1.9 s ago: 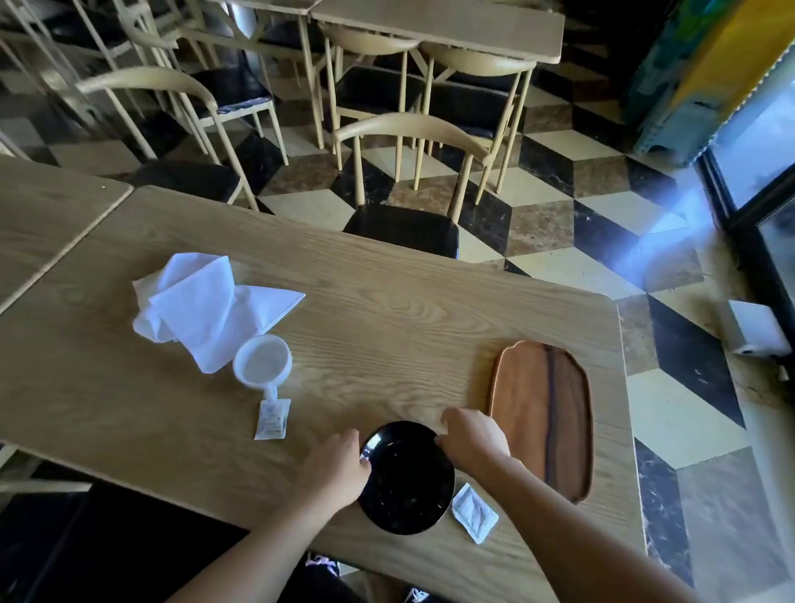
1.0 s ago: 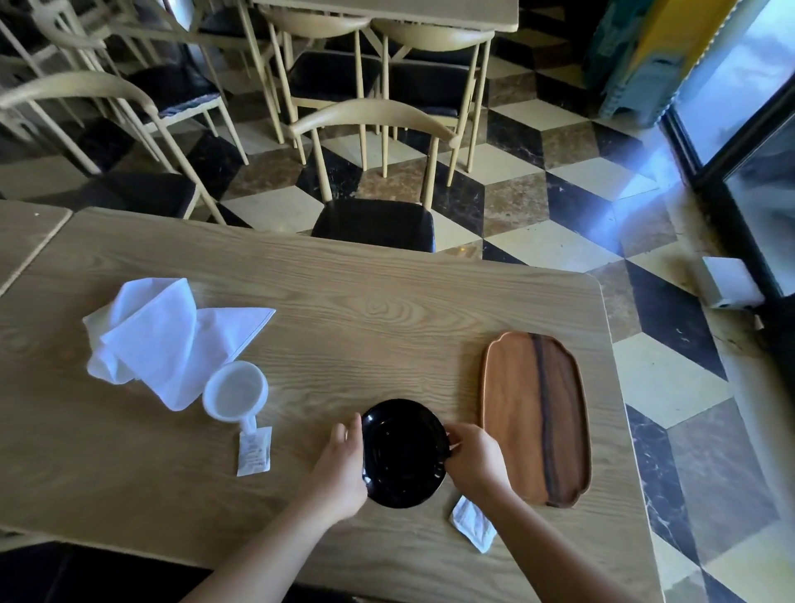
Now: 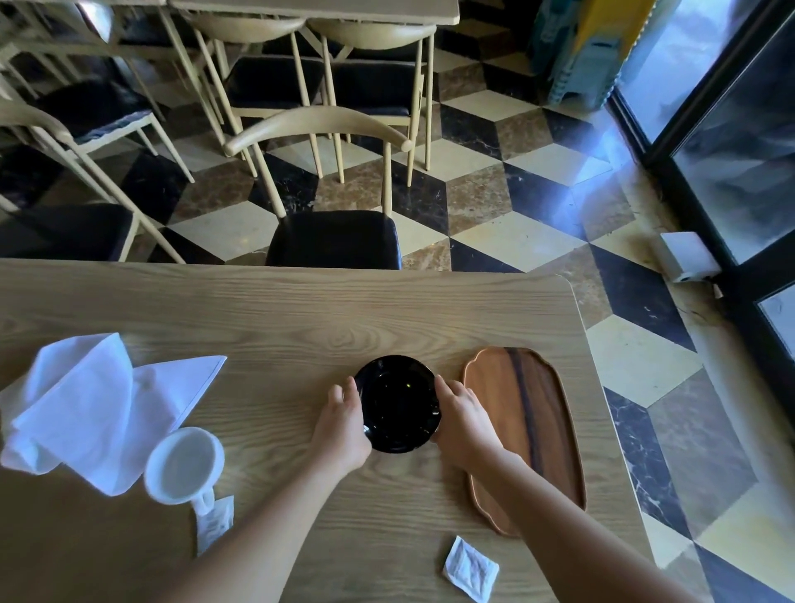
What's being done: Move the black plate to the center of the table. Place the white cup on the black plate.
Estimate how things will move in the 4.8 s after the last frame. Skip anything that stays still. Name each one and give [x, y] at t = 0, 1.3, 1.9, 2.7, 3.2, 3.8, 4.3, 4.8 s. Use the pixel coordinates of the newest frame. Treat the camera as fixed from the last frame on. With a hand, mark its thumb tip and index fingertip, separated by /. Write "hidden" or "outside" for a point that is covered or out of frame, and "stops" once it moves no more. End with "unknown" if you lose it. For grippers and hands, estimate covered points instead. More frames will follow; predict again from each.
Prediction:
black plate: [397, 404] [405, 387] stops
white cup: [185, 468] [185, 468] [186, 465] [292, 402] [388, 377] [400, 384] stops
left hand: [358, 435]/[346, 376] [228, 590]/[224, 559] [166, 536]/[136, 518] stops
right hand: [438, 427]/[433, 387] [299, 485]/[296, 467] [189, 502]/[213, 511] [310, 435]/[321, 450] [398, 404]/[408, 425] [407, 413]/[413, 432] [398, 415]/[406, 433] [387, 414]/[397, 431]

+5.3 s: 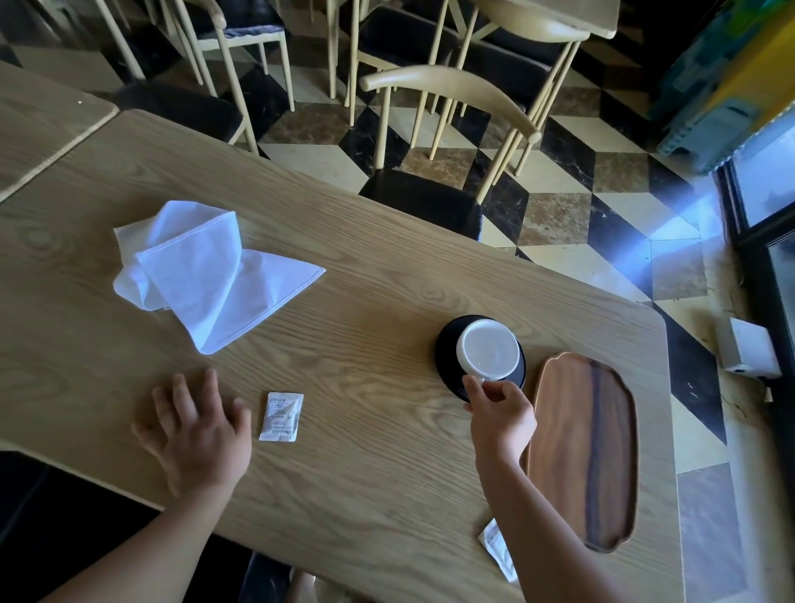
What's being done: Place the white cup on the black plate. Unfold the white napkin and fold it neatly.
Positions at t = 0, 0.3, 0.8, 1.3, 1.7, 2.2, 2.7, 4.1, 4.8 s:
white cloth napkin: [205, 274] [205, 274] [205, 274] [206, 274] [207, 262] [231, 235] [241, 238] [235, 290] [248, 306]
left hand: [238, 408]/[209, 384] [240, 407]/[210, 381] [172, 379]/[157, 363] [143, 259]/[126, 285] [139, 262]/[137, 275] [78, 186]/[71, 187] [230, 317]/[185, 302] [71, 419]/[79, 394] [53, 406]/[60, 398]
right hand: [470, 373]/[477, 392] [496, 375]/[495, 386] [328, 327]/[327, 321] [281, 283]/[292, 265] [209, 300]/[224, 297] [334, 161]/[329, 171] [308, 309]/[333, 277] [370, 379]/[359, 365] [401, 356]/[399, 355]

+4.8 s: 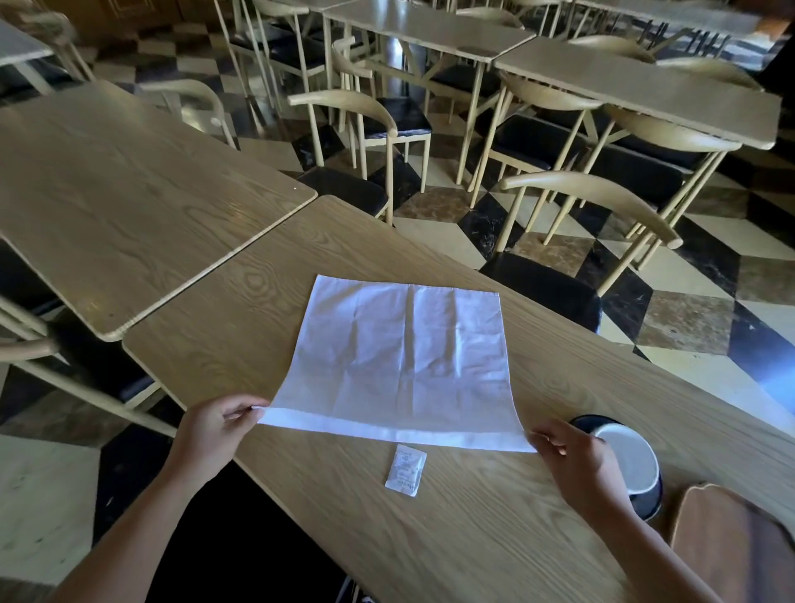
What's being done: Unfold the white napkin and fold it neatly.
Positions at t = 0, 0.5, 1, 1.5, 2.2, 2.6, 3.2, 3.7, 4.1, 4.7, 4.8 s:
white cloth napkin: [404, 364] [402, 359] [402, 336] [406, 343] [402, 339] [403, 336] [403, 333] [422, 328] [435, 322] [455, 340] [455, 341]
left hand: [259, 412]/[267, 407] [269, 365]/[272, 362] [310, 280]/[308, 279] [318, 290]/[312, 280] [360, 346]/[348, 312] [334, 353]/[317, 329] [303, 353]/[303, 356] [376, 321]/[376, 313] [464, 340]/[469, 331] [507, 363]/[509, 363] [511, 366]/[508, 366]
right hand: [531, 441]/[530, 439] [524, 381]/[524, 381] [497, 300]/[496, 302] [494, 297]/[499, 290] [450, 360]/[477, 331] [457, 353]/[488, 329] [456, 352]/[487, 329] [455, 324]/[458, 326] [456, 287]/[456, 287] [497, 314]/[500, 314] [495, 315]/[502, 313]

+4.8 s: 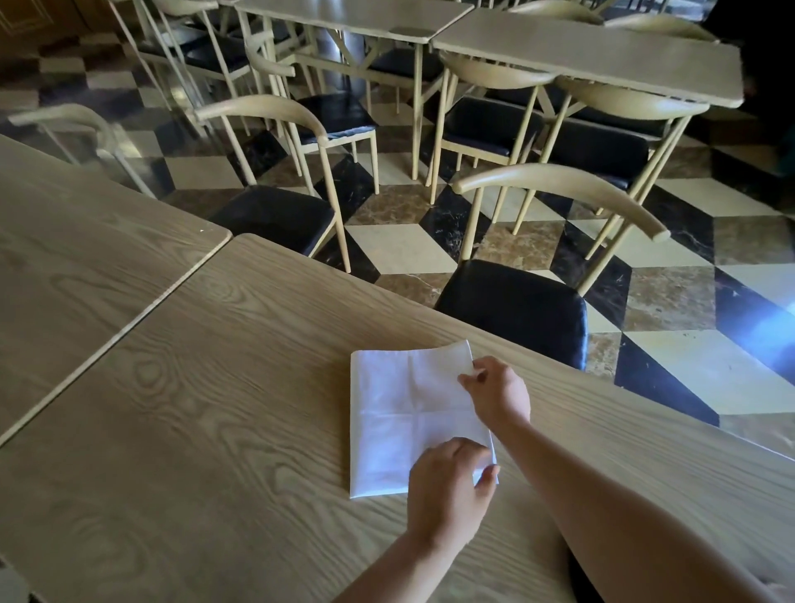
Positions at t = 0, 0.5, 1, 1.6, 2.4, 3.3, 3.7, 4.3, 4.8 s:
white cloth napkin: [417, 419] [413, 421] [414, 418] [416, 420] [410, 477] [404, 513] [403, 497] stops
left hand: [491, 467]/[487, 467] [396, 399]/[368, 357] [404, 442]/[375, 391] [368, 498]/[353, 474] [331, 530]/[342, 523] [324, 494]/[330, 488] [328, 471]/[330, 465] [377, 514]/[355, 458] [379, 516]/[354, 460]
right hand: [464, 375]/[473, 369] [441, 426]/[463, 382] [449, 438]/[477, 392] [477, 465]/[495, 465] [490, 536]/[485, 529] [479, 490]/[481, 483] [469, 462]/[471, 453] [410, 502]/[433, 450] [420, 500]/[453, 449]

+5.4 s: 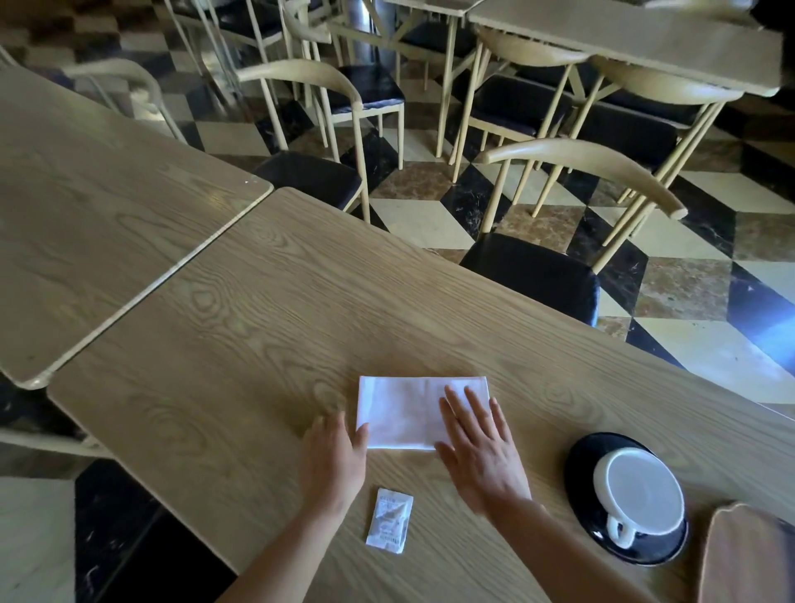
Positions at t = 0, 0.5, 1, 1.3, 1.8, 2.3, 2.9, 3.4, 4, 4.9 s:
white cloth napkin: [422, 413] [426, 413] [426, 413] [428, 413] [435, 410] [472, 407] [470, 403] [461, 411] [462, 413] [471, 418]
left hand: [364, 428]/[347, 431] [369, 419]/[359, 449] [367, 409]/[355, 444] [368, 420]/[357, 438] [387, 418]/[388, 415] [467, 411]/[462, 404] [463, 428]/[474, 427] [474, 461]/[462, 409] [466, 435]/[441, 384] [453, 417]/[444, 415]
right hand: [440, 441]/[446, 401] [405, 417]/[423, 376] [415, 393]/[418, 378] [421, 426]/[426, 411] [469, 424]/[460, 418] [513, 431]/[517, 440] [497, 405]/[491, 383] [478, 404]/[480, 370] [476, 404]/[479, 369] [496, 416]/[486, 388]

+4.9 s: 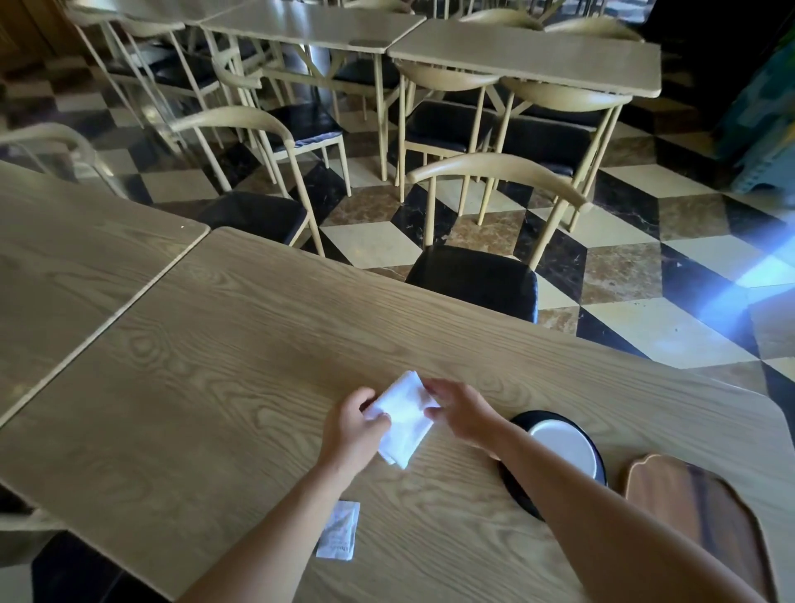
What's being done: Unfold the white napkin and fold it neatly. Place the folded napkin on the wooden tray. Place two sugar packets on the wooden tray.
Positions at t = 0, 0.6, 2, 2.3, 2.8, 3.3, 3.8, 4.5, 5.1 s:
white cloth napkin: [402, 418] [443, 427] [715, 530] [700, 531] [693, 530] [695, 509] stops
left hand: [383, 419]/[373, 418] [429, 457]/[428, 431] [691, 540]/[674, 496] [678, 549]/[666, 508] [643, 577]/[659, 543] [646, 547]/[655, 520] [665, 531]/[669, 502] [517, 527]/[529, 499] [380, 595]/[375, 537]
right hand: [428, 412]/[418, 388] [478, 444]/[474, 444] [761, 567]/[757, 564] [741, 564]/[750, 557] outside/[731, 571] [750, 573]/[738, 557] [728, 564]/[729, 531] [624, 597]/[608, 565] outside

